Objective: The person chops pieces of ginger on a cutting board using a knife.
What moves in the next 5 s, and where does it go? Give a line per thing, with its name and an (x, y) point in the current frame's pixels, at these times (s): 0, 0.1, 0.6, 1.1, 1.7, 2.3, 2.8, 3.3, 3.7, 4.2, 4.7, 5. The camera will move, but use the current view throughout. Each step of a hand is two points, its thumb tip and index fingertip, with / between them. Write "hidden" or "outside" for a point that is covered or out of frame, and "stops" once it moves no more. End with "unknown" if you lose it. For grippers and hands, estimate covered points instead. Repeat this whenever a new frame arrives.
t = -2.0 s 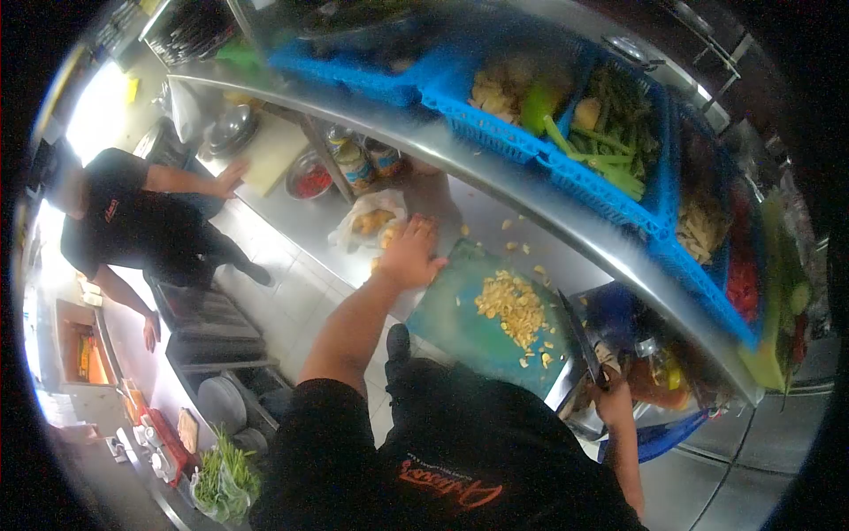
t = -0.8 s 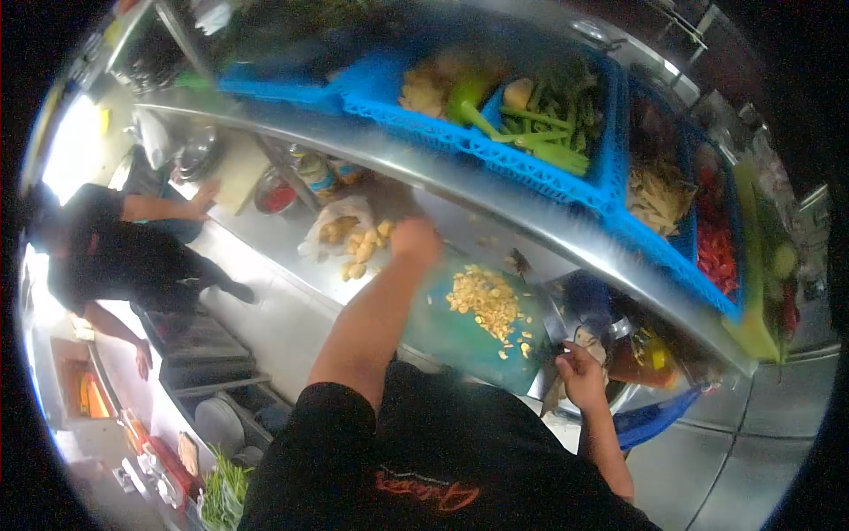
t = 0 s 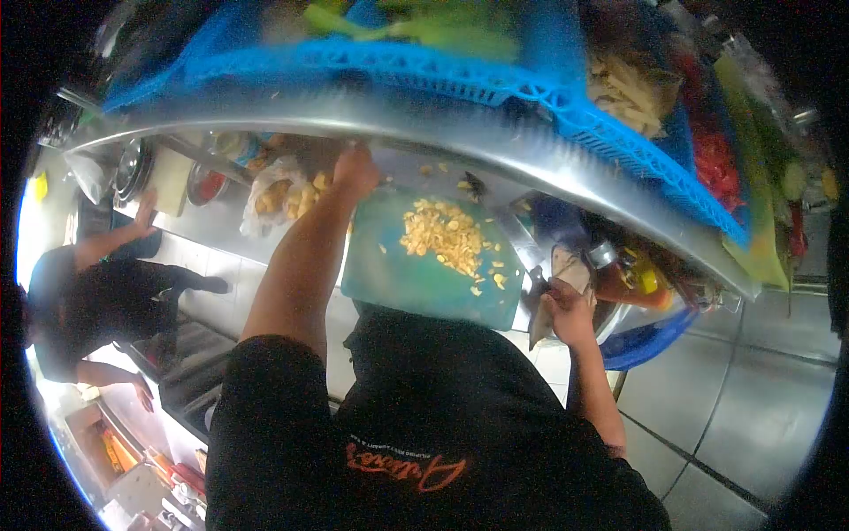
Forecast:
large kitchen knife with dark handle: (527, 256) (528, 255) (528, 254) (524, 246) (525, 247) hidden hidden hidden (526, 252) (513, 234) (395, 283) (390, 296)
left hand: (370, 174)/(363, 165) (366, 167)/(357, 159) (372, 172)/(366, 164) (388, 139)/(381, 128) (436, 154)/(433, 144) (368, 298)/(366, 291) (359, 315)/(354, 304) (381, 260)/(373, 254) (424, 262)/(423, 254) (419, 270)/(413, 254) (375, 284)/(372, 266) (370, 291)/(367, 271)
right hand: (545, 298)/(550, 282) (546, 298)/(552, 281) (539, 295)/(546, 276) (540, 295)/(547, 276) (540, 293)/(547, 275) (457, 143)/(465, 132) (391, 177)/(391, 166) (447, 213)/(447, 210) (536, 290)/(542, 277) (538, 292)/(533, 276) (460, 318)/(447, 291) (458, 326)/(442, 300)

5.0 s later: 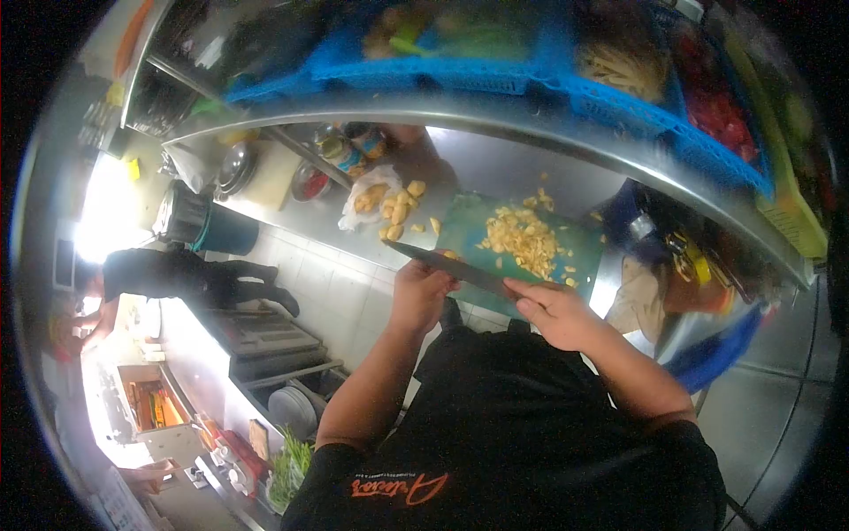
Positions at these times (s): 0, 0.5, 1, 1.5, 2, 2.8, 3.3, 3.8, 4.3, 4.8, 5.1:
large kitchen knife with dark handle: (464, 272) (503, 271) (479, 272) (505, 266) (473, 278) (473, 282) (465, 285) (469, 284) (478, 283) (473, 285) (478, 279)
small ginger piece: (450, 256) (459, 273) (467, 256) (459, 268) (465, 265) (469, 264) (467, 272) (466, 269) (476, 267) stops
left hand: (448, 268)/(447, 253) (457, 278)/(459, 273) (463, 267)/(468, 254) (454, 271)/(461, 267) (461, 280)/(465, 266) (464, 277)/(466, 257) (465, 286)/(464, 267) (466, 281)/(466, 265) (467, 273)/(475, 261) (460, 270)/(473, 264) (457, 272)/(466, 264)
right hand: (522, 304)/(511, 282) (542, 301)/(536, 286) (534, 302)/(525, 287) (547, 298)/(540, 282) (527, 303)/(516, 285) (527, 307)/(515, 286) (519, 310)/(508, 288) (526, 310)/(514, 287) (533, 311)/(522, 288) stops

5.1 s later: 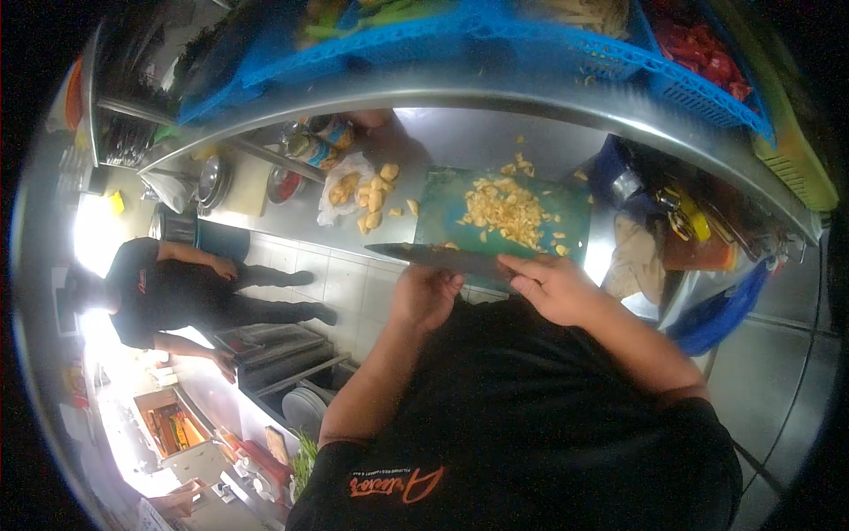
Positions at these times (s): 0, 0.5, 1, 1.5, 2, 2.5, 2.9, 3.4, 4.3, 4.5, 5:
large kitchen knife with dark handle: (456, 260) (491, 240) (488, 241) (482, 248) (475, 238) (501, 239) (496, 276) (491, 250) (506, 238) (479, 239) (446, 259)
small ginger piece: (451, 247) (448, 249) (450, 248) (449, 255) (448, 249) (440, 244) (424, 248) (437, 242) (463, 242) (447, 241) (418, 250)
left hand: (434, 255)/(444, 245) (440, 248)/(449, 239) (442, 251)/(449, 240) (449, 263)/(448, 249) (447, 255)/(444, 242) (435, 243)/(443, 238) (416, 250)/(426, 238) (429, 249)/(437, 239) (456, 245)/(458, 233) (450, 250)/(447, 239) (427, 257)/(423, 247)
right hand: (516, 283)/(504, 258) (540, 268)/(533, 251) (539, 269)/(531, 251) (532, 273)/(525, 257) (531, 273)/(522, 258) (530, 259)/(521, 251) (536, 281)/(536, 274) (538, 278)/(529, 265) (549, 267)/(543, 256) (534, 271)/(526, 257) (504, 278)/(499, 263)

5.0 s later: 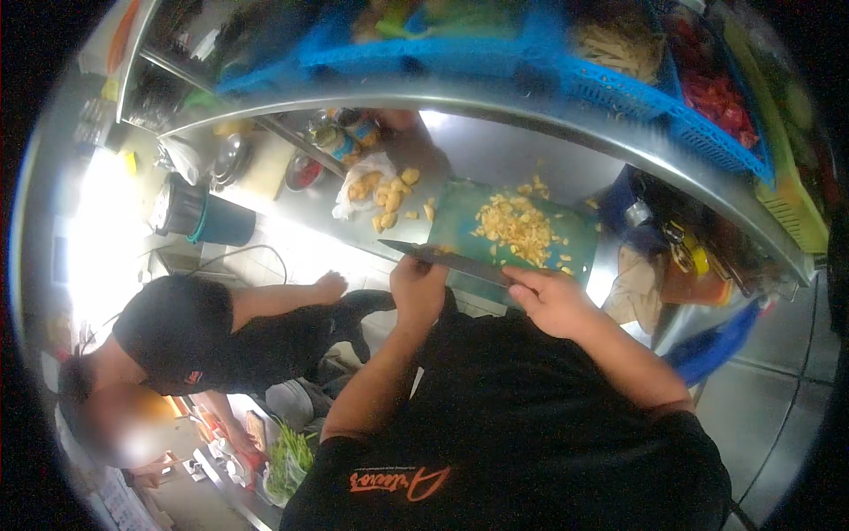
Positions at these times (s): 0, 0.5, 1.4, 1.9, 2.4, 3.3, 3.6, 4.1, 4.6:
large kitchen knife with dark handle: (460, 264) (466, 254) (523, 241) (513, 269) (504, 262) (515, 249) (489, 230) (511, 250) (511, 250)
small ginger piece: (434, 252) (453, 240) (496, 245) (467, 249) hidden hidden hidden hidden hidden
thin white plastic bag of ginger: (363, 186) (363, 186) (363, 186) (363, 186) (363, 186) (365, 175) (378, 183) (380, 181) (374, 194)
left hand: (441, 260)/(438, 250) (447, 245)/(448, 237) (494, 250)/(492, 242) (467, 255)/(461, 248) (465, 257)/(464, 252) (345, 175)/(343, 168) (363, 190)/(360, 178) (363, 203)/(362, 177) (348, 187)/(348, 179)
right hand: (514, 288)/(510, 274) (519, 282)/(511, 271) (557, 275)/(553, 264) (545, 296)/(550, 293) (538, 288)/(538, 279) (516, 281)/(528, 260) (448, 226)/(460, 204) (379, 198)/(384, 183) (398, 190)/(400, 181)

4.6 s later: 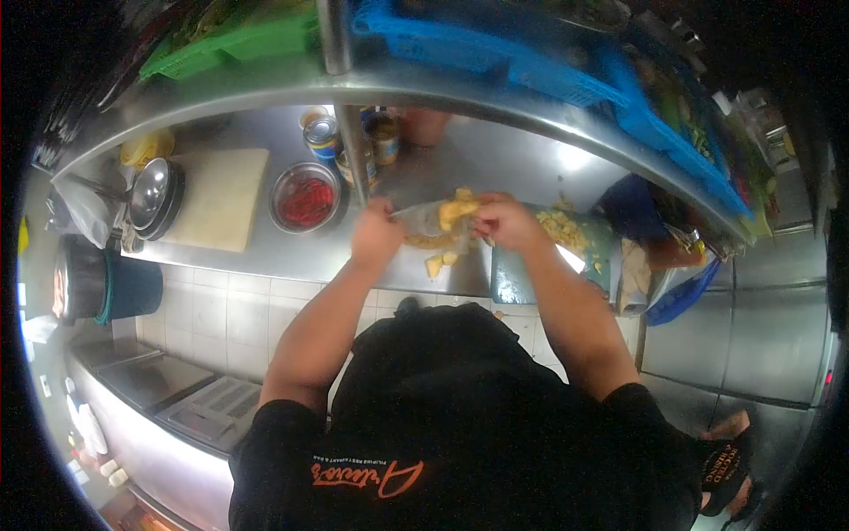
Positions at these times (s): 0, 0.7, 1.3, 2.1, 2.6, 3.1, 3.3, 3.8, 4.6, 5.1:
thin white plastic bag of ginger: (427, 226) (422, 203) stops
branched ginger root: (458, 210) (518, 235) (525, 260) (564, 294) (574, 268) (575, 294) (573, 304) (558, 295) (560, 310) (542, 274)
knobbly ginger chunk: hidden (548, 254) (582, 288) (604, 243) stops
left hand: (392, 220)/(388, 210) (491, 254)/(484, 209) (530, 281)/(523, 287) (577, 309)/(563, 307) (563, 256)/(563, 231) (573, 304)/(571, 295) (573, 312)/(570, 305) (559, 306)/(558, 295) (559, 318)/(556, 306) (558, 294)/(551, 285)
right hand: (477, 220)/(466, 208) (574, 248)/(551, 237) (597, 291)/(583, 279) (577, 284)/(568, 288) (587, 275)/(581, 270) (582, 317)/(579, 307) (576, 326)/(571, 315) (565, 318)/(558, 300) (573, 323)/(567, 318) (581, 289)/(582, 276)

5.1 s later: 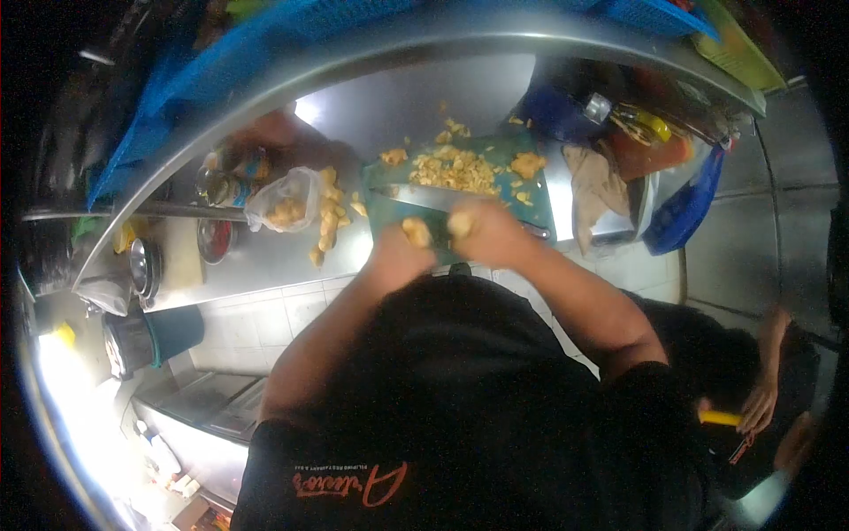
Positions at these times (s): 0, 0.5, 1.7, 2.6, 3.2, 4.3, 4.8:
large kitchen knife with dark handle: (451, 203) (456, 203) (432, 206) (441, 185) (470, 177) (441, 204) (433, 208)
branched ginger root: (417, 232) (381, 212) (382, 207) (382, 207) (382, 207) (412, 214) (416, 226)
rounded ginger chunk: (460, 224) (499, 171) stops
left hand: (432, 255)/(423, 245) (391, 227)/(391, 223) (397, 235)/(388, 223) (524, 210)/(507, 204) (486, 192)/(472, 197) (423, 217)/(402, 213) (425, 228)/(413, 218)
right hand: (463, 241)/(461, 223) (496, 235)/(500, 214) (463, 227)/(466, 215) (470, 193)/(468, 194) (521, 204)/(524, 201) (495, 204)/(489, 201) (496, 212)/(478, 200)

